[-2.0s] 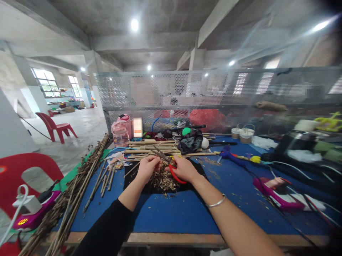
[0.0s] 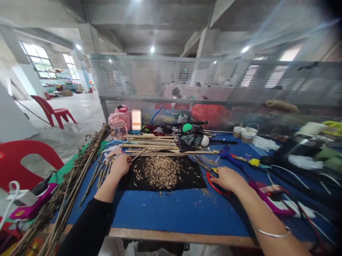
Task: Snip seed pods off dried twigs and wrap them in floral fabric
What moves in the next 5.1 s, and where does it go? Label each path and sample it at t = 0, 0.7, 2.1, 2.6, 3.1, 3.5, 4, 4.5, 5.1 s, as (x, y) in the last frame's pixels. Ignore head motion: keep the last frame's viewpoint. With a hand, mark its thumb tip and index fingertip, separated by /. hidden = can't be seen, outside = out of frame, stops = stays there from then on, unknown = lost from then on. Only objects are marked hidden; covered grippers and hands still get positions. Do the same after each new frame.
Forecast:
red and yellow handled scissors: (211, 173) hidden (212, 171) (212, 171) (212, 171) (212, 171) (212, 171) (212, 171) (216, 183)
bundle of stripped twigs: (151, 152) (154, 151) (159, 133) (94, 129) (90, 169) stops
left hand: (130, 164)/(131, 163) (140, 155)/(146, 148) (150, 139)/(151, 139) (104, 139)/(102, 139) (95, 169)/(91, 169) (148, 154)/(149, 155) (154, 153)/(155, 152) (139, 158)/(139, 157) (124, 171)/(126, 166)
right hand: (210, 176)/(213, 174) (171, 152)/(167, 149) (168, 132)/(166, 128) (164, 162)/(161, 155) (176, 173)/(176, 170) (171, 158)/(173, 154) (170, 159)/(169, 155) (179, 164)/(178, 161) (220, 190)/(219, 184)

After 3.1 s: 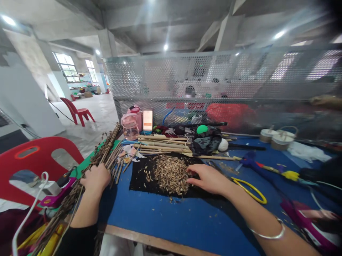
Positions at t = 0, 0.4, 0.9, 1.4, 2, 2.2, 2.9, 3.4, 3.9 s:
red and yellow handled scissors: (238, 185) (238, 185) (238, 185) (238, 185) (238, 196) (244, 197) (246, 203) stops
left hand: (109, 167)/(105, 167) (159, 156)/(160, 157) (165, 155)/(167, 154) (150, 159)/(150, 158) (135, 171)/(138, 166) (138, 168)/(140, 164) (143, 153)/(138, 146) (145, 124)/(145, 124) (156, 154)/(156, 154)
right hand: (189, 179)/(189, 176) (184, 162)/(186, 157) (182, 163)/(181, 158) (192, 169)/(191, 166) (243, 204)/(241, 197) (242, 202)/(243, 195) (156, 177)/(154, 167) (138, 193)/(135, 178) (171, 201)/(173, 202)

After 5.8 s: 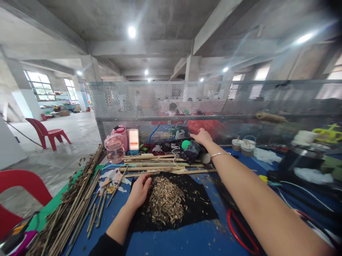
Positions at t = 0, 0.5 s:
right hand: (191, 136)/(199, 132) (196, 143)/(195, 142)

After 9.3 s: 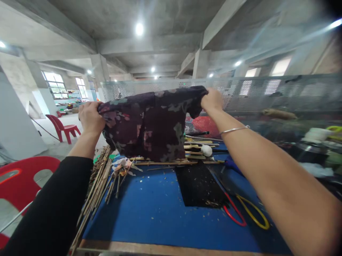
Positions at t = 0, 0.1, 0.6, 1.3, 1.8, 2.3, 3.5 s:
dark floral fabric: (152, 124) (154, 133) (161, 187) (159, 196) (163, 192) (182, 189) hidden
left hand: (104, 111)/(104, 106) (109, 126)/(111, 119) (114, 204)/(124, 184) (169, 154)/(167, 154) (166, 153)/(166, 152) (188, 140)/(186, 139) (164, 225)/(162, 207)
right hand: (203, 97)/(201, 99) (202, 108)/(199, 109) (212, 186)/(199, 177) (243, 212)/(242, 210) (207, 210)/(205, 213) (241, 216)/(243, 214) unknown

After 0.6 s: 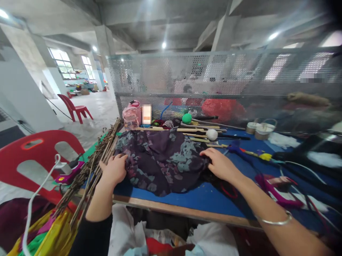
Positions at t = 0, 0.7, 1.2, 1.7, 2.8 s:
dark floral fabric: (162, 161) (159, 167) (163, 166) (181, 164) hidden
left hand: (120, 169)/(129, 156) (172, 133)/(170, 133) (170, 133)/(170, 133) (194, 121)/(192, 121) (161, 189)/(162, 176)
right hand: (210, 163)/(199, 155) (236, 185)/(236, 185) (202, 181)/(200, 184) (234, 189)/(237, 187) unknown

